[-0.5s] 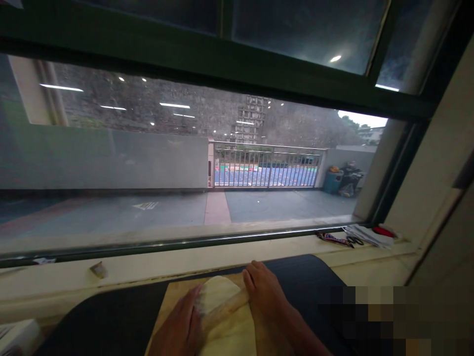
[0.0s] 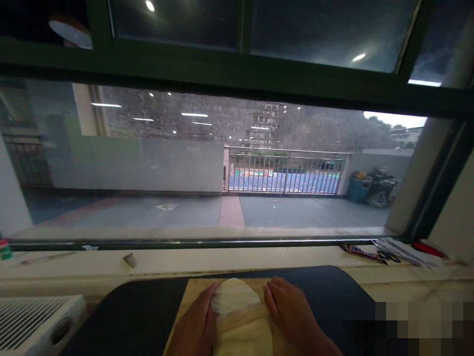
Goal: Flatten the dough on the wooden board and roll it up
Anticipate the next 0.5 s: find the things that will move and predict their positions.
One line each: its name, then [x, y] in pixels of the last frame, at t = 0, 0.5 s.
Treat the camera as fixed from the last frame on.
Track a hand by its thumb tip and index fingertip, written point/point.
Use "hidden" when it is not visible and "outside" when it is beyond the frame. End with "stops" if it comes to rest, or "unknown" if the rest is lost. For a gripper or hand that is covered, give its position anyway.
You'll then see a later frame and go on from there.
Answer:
right hand: [265, 284]/[264, 296] [261, 281]/[259, 285]

